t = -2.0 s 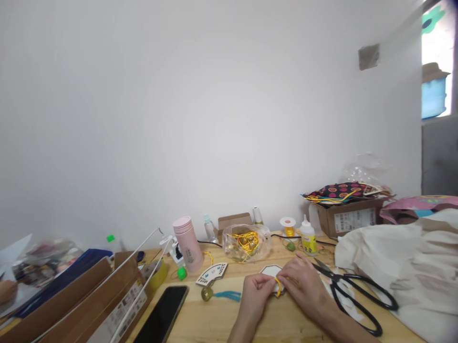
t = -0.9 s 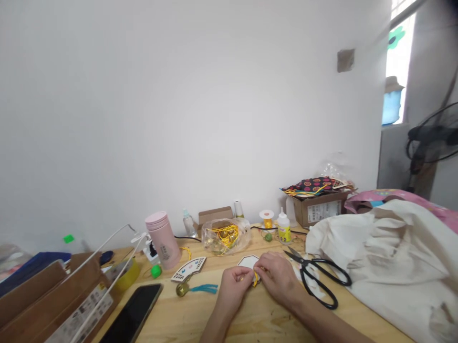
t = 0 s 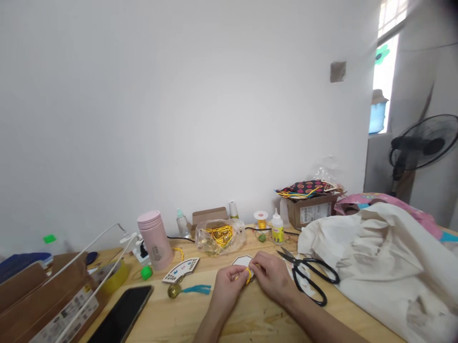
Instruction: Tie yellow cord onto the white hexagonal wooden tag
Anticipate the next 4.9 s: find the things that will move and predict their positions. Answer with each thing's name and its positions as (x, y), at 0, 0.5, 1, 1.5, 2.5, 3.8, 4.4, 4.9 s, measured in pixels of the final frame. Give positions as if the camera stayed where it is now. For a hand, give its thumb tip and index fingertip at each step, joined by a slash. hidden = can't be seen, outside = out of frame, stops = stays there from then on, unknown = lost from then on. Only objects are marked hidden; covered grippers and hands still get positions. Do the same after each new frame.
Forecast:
right hand: (254, 265)/(252, 271) (253, 266)/(250, 273) (253, 265)/(251, 272) (252, 268)/(250, 276) (250, 267)/(254, 281) (245, 272)/(242, 256) (252, 272)/(246, 275) (251, 271)/(250, 276)

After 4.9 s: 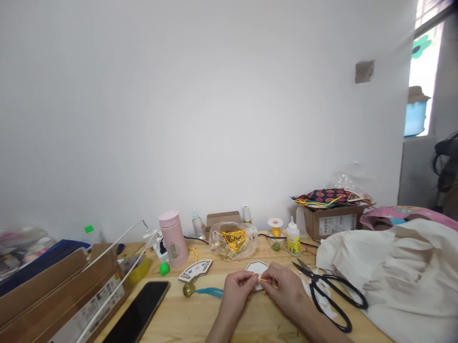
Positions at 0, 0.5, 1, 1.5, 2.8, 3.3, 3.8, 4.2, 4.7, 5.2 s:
left hand: (259, 274)/(261, 279) (260, 276)/(263, 278) (259, 279)/(257, 267) (263, 282)/(258, 266) (261, 280)/(257, 272) (264, 283)/(265, 282) (261, 279)/(262, 282) (259, 278)/(260, 280) (264, 284)/(264, 285) (262, 282)/(263, 284)
right hand: (264, 279)/(262, 284) (263, 280)/(259, 285) (260, 280)/(255, 278) (262, 277)/(260, 283) (264, 276)/(267, 286) (262, 274)/(261, 284) (268, 262)/(267, 274) (276, 252)/(275, 261) (264, 269)/(268, 276) (266, 279)/(261, 283)

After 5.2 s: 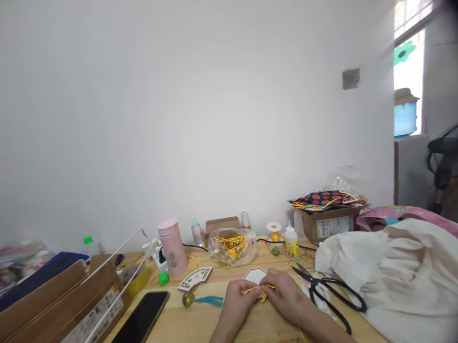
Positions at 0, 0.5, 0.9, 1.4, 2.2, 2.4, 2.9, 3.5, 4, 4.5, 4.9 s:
left hand: (261, 288)/(263, 290) (263, 291)/(263, 292) (260, 288)/(264, 292) (261, 287)/(264, 294) (266, 292)/(268, 293) (266, 292)/(270, 295) (264, 291)/(265, 290) (267, 294)/(268, 293) (262, 287)/(263, 289) stops
right hand: (265, 284)/(260, 289) (269, 284)/(268, 291) (270, 287)/(269, 294) (266, 284)/(269, 295) (263, 279)/(269, 290) (265, 278)/(270, 288) (265, 277)/(271, 288) (266, 278)/(270, 286) (264, 281)/(269, 287) (265, 286)/(268, 290) (265, 278)/(263, 279)

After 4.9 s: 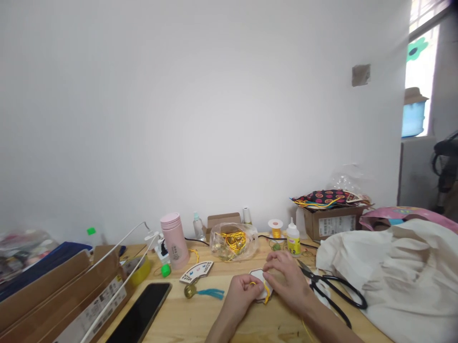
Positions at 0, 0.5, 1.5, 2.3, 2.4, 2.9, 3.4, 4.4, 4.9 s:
yellow cord: (267, 291) (266, 291) (264, 293) (272, 295) (269, 294) (264, 290) (264, 288) (262, 286) (261, 284)
left hand: (264, 283)/(264, 287) (263, 282)/(262, 285) (263, 286)/(263, 288) (263, 286)/(267, 296) (263, 286)/(267, 295) (262, 284)/(264, 288) stops
right hand: (266, 273)/(264, 274) (263, 280)/(263, 285) (263, 279)/(264, 288) (261, 279)/(270, 291) (262, 279)/(269, 291) (263, 276)/(267, 287) (264, 275)/(266, 284) (267, 269)/(265, 281) (259, 282)/(252, 275)

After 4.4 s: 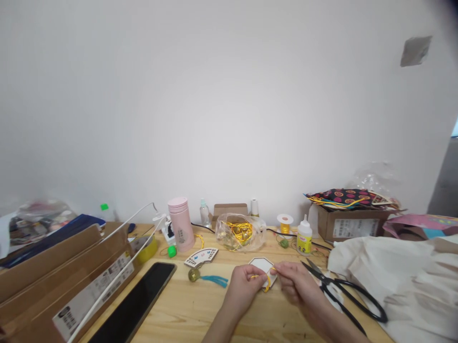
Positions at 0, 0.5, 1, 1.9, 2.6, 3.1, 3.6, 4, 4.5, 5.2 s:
left hand: (267, 275)/(268, 277) (270, 278)/(270, 280) (271, 274)/(269, 283) (268, 275)/(270, 273) (268, 274)/(264, 267) (269, 276)/(262, 267) (263, 271)/(257, 264) (264, 272)/(258, 265) (267, 274)/(262, 270) (266, 275)/(266, 277)
right hand: (275, 265)/(272, 276) (266, 276)/(258, 267) (271, 278)/(263, 276) (270, 278)/(264, 274) (270, 278)/(264, 273) (271, 275)/(272, 280) (308, 252)/(316, 272) (267, 278)/(267, 278) (269, 273)/(267, 284) (273, 266)/(271, 275)

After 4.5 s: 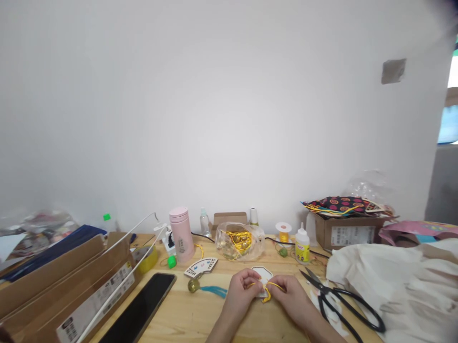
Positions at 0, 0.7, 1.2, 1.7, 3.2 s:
left hand: (265, 283)/(261, 280) (265, 284)/(265, 286) (263, 279)/(262, 281) (265, 282)/(264, 286) (265, 284)/(267, 287)
right hand: (267, 282)/(265, 293) (271, 275)/(269, 284) (281, 263)/(279, 272) (267, 281)/(260, 282) (267, 275)/(272, 289)

